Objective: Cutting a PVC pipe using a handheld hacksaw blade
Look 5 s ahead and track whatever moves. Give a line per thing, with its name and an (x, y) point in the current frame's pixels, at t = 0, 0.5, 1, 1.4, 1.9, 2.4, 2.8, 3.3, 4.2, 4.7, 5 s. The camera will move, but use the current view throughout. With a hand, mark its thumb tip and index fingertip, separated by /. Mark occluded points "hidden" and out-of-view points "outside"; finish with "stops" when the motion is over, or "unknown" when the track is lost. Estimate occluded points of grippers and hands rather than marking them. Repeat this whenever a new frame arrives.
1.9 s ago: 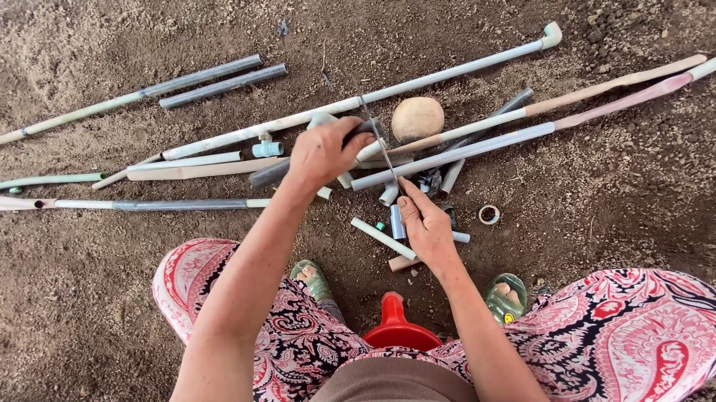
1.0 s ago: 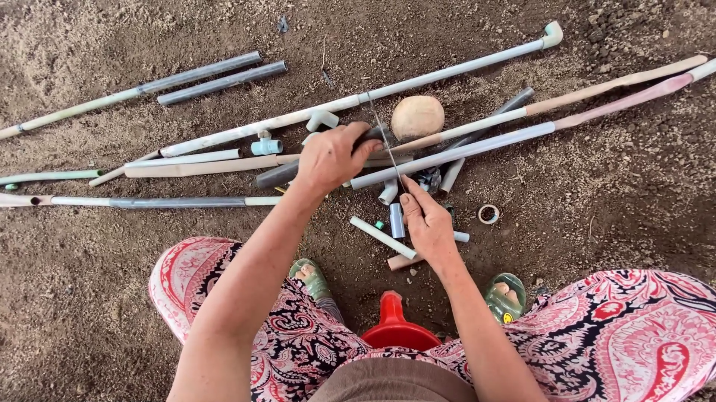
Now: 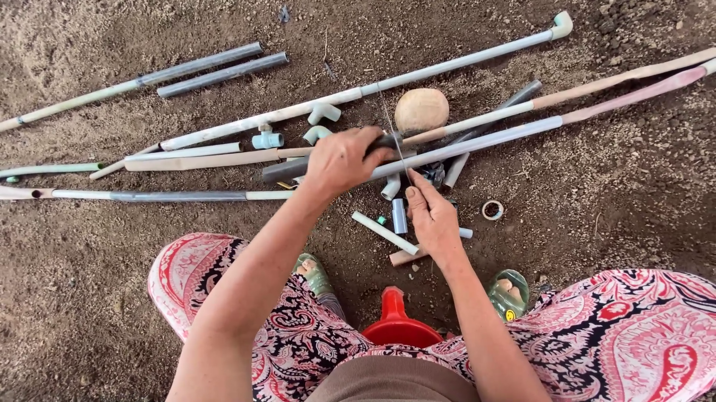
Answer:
hacksaw blade with black handle: (398, 148) (394, 154) (390, 150) (422, 152) (393, 152) (396, 150) (399, 150) (396, 145) (393, 150) (393, 154) (389, 148)
left hand: (386, 156)/(381, 140) (375, 142)/(367, 126) (374, 143)/(366, 124) (376, 141)/(367, 124) (372, 135)/(361, 123) (386, 151)/(380, 136) (389, 156)/(381, 140) (387, 154)/(382, 137) (379, 141)/(371, 128) stops
right hand: (411, 189)/(408, 173) (407, 190)/(404, 174) (407, 191)/(403, 175) (429, 183)/(429, 166) (409, 190)/(410, 170) (412, 188)/(409, 167) (414, 186)/(410, 168) (410, 190)/(409, 171) stops

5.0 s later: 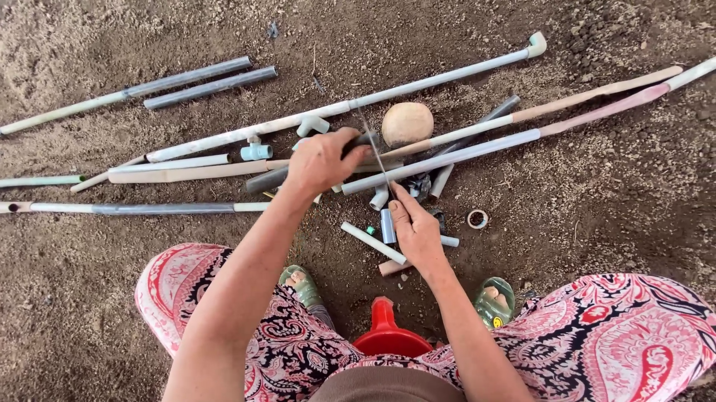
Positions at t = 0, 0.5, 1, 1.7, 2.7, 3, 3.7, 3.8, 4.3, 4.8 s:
short dark gray PVC pipe: (311, 162) (313, 162) (328, 173) (312, 164) (334, 179) (318, 166) (332, 178) (328, 173) (346, 162) (324, 153)
hacksaw blade with black handle: (378, 160) (382, 158) (393, 160) (379, 162) (391, 161) (383, 163) (398, 165) (426, 148) (443, 137) (437, 137)
left hand: (365, 156)/(358, 140) (369, 156)/(362, 139) (383, 172)/(378, 155) (366, 152)/(357, 140) (383, 177)/(375, 162) (370, 161)/(363, 148) (381, 169)/(371, 153) (377, 161)/(369, 146) (374, 140)/(365, 126) (352, 133)/(344, 104)
right hand: (396, 200)/(395, 182) (396, 199)/(396, 181) (401, 196)/(401, 179) (394, 201)/(391, 184) (405, 198)/(401, 184) (400, 202)/(396, 185) (409, 199)/(405, 186) (426, 195)/(426, 179) (420, 186)/(422, 169) (417, 189)/(419, 172)

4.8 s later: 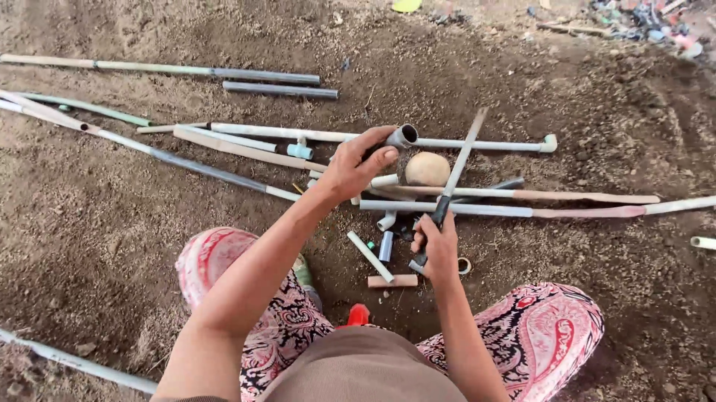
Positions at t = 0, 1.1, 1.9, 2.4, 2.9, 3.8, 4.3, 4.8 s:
short dark gray PVC pipe: (369, 159) (342, 155) (352, 158) (361, 164) (372, 172) (373, 174) (370, 167) (365, 164)
hacksaw blade with black handle: (452, 182) (412, 197) (416, 196) (424, 193) (433, 186) (434, 183) (432, 185) (428, 187)
left hand: (396, 150)/(395, 130) (395, 158)/(391, 143) (400, 156)/(398, 143) (408, 165)/(406, 159) (417, 178)/(419, 160) (416, 180)/(418, 163) (413, 175)/(414, 158) (411, 169)/(410, 151)
right hand: (425, 217)/(429, 206) (421, 246)/(422, 226) (426, 247)/(427, 228) (428, 237)/(429, 221) (435, 228)/(436, 213) (438, 226)/(439, 211) (435, 221)/(438, 206) (427, 229)/(432, 213)

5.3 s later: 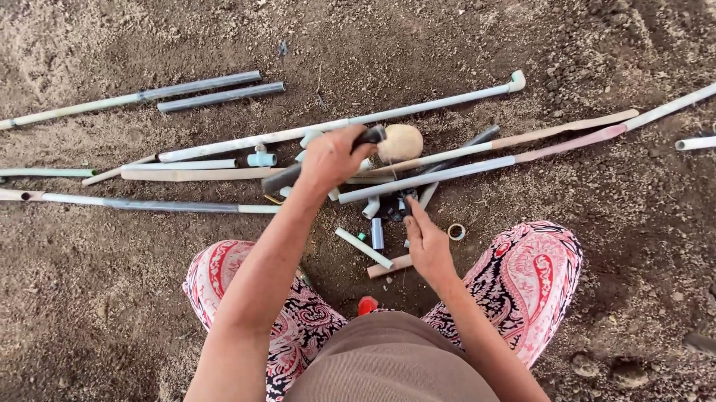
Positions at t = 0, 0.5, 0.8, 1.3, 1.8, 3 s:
short dark gray PVC pipe: (324, 160) (345, 174) (344, 165) (335, 165) (332, 163) (354, 182)
hacksaw blade with black handle: (396, 179) (461, 169) (438, 173) (408, 178) (407, 184) (413, 165)
left hand: (372, 149)/(367, 135) (388, 163)/(381, 143) (389, 146)/(380, 132) (385, 150)/(376, 140) (384, 150)/(373, 140) (400, 168)/(392, 159)
right hand: (408, 220)/(408, 202) (467, 216)/(471, 198) (446, 215)/(449, 194) (431, 229)/(430, 208) (428, 232)/(427, 210) (422, 203)/(423, 185)

